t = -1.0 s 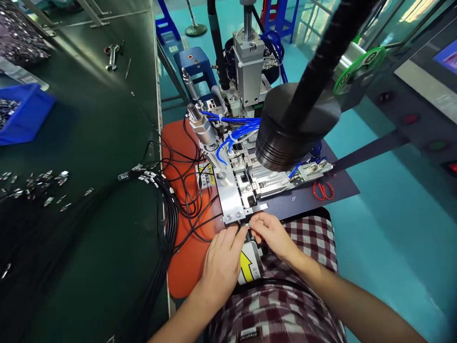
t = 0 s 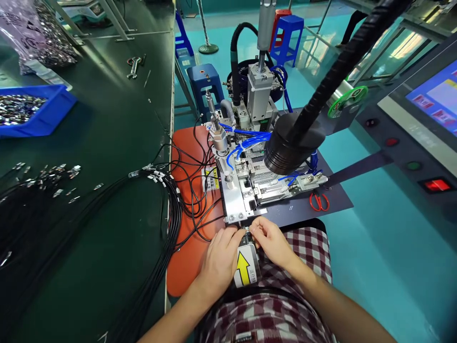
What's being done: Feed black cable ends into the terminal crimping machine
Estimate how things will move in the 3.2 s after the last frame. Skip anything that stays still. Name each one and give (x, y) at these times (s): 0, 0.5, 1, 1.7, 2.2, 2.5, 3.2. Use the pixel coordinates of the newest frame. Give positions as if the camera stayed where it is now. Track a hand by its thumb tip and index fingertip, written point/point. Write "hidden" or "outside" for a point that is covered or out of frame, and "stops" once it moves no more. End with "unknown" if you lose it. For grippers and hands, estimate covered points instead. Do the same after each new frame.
black cable: (202, 236) (205, 233) (207, 232) (208, 231) (197, 239) (193, 240) (193, 240)
left hand: (235, 243)/(244, 232) (234, 243)/(244, 231) (234, 243)/(244, 231) (235, 244)/(244, 232) (222, 248)/(233, 234) (218, 263)/(220, 239) (215, 245)/(217, 223)
right hand: (248, 224)/(252, 233) (251, 226)/(253, 234) (253, 229)/(252, 232) (249, 222)/(252, 230) (248, 224)/(251, 231) (248, 224)/(251, 232) (275, 229)/(270, 233)

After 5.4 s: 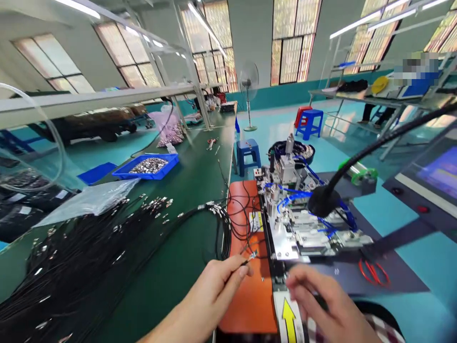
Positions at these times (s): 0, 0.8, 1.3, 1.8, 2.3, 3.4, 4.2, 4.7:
black cable with metal connector: (239, 265) (252, 284) (214, 246) hidden hidden hidden hidden hidden
black cable with metal connector: hidden hidden hidden (239, 196) (209, 179) (232, 262) (237, 271) (241, 264)
left hand: (245, 266)/(249, 281) (249, 296)/(259, 273) (211, 241)/(219, 229) (257, 191)/(252, 191) (211, 184)/(211, 190) (241, 266)/(250, 249) (248, 273)/(253, 271) (239, 279)/(254, 264)

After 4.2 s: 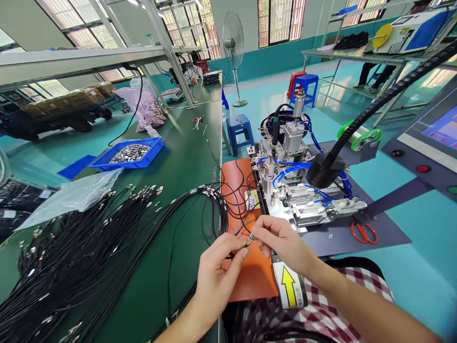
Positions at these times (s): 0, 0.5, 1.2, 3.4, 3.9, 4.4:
black cable with metal connector: (232, 253) (235, 246) (155, 167) (194, 174) stops
black cable with stripped end: hidden hidden hidden (237, 258) (232, 268) (231, 259)
left hand: (245, 251)/(250, 249) (237, 257)/(250, 243) (150, 145)/(166, 162) (243, 303)/(247, 299) unknown
right hand: (251, 226)/(260, 241) (250, 227)/(259, 242) (291, 226)/(282, 233) (301, 282)/(298, 283) (293, 302)/(286, 297) (295, 290)/(301, 285)

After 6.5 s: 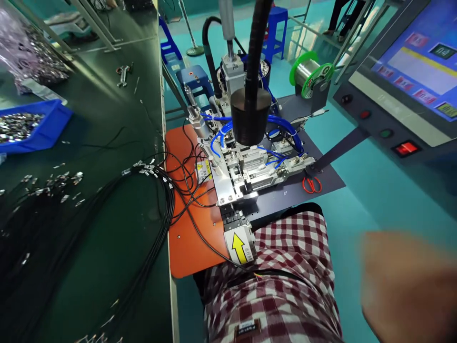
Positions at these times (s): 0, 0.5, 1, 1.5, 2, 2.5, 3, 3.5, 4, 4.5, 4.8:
black cable with stripped end: (200, 234) (186, 244) (184, 243) (188, 236) (185, 230) (185, 233) (187, 226) stops

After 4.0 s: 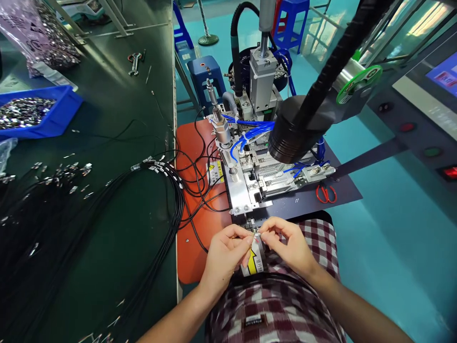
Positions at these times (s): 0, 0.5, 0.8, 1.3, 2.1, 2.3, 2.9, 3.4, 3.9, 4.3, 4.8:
right hand: (259, 233)/(260, 237) (257, 234)/(260, 240) (256, 233)/(260, 242) (256, 235)/(258, 239) (255, 235)/(258, 241) (256, 236)/(259, 242) (259, 232)/(262, 240) (258, 240)/(259, 242) (255, 240)/(258, 242) (257, 239)/(259, 243) (259, 239)/(261, 246)

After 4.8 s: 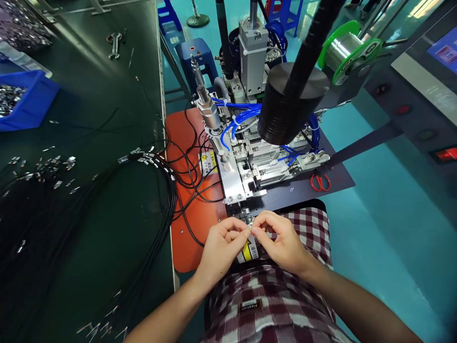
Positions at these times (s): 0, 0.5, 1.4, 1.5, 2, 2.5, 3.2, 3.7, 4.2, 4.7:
left hand: (253, 228)/(247, 234) (254, 232)/(248, 238) (254, 232)/(249, 236) (254, 232)/(249, 236) (253, 230)/(248, 234) (252, 229)/(248, 234) (252, 229)/(248, 235) (238, 223)/(247, 217) (233, 222)/(244, 211) (234, 221)/(244, 211)
right hand: (253, 227)/(255, 234) (253, 227)/(252, 231) (254, 229)/(255, 234) (254, 228)/(255, 235) (253, 231)/(254, 232) (251, 230)/(255, 233) (251, 228)/(256, 234) (252, 210)/(256, 216) (249, 206)/(253, 212) (249, 208)/(252, 213)

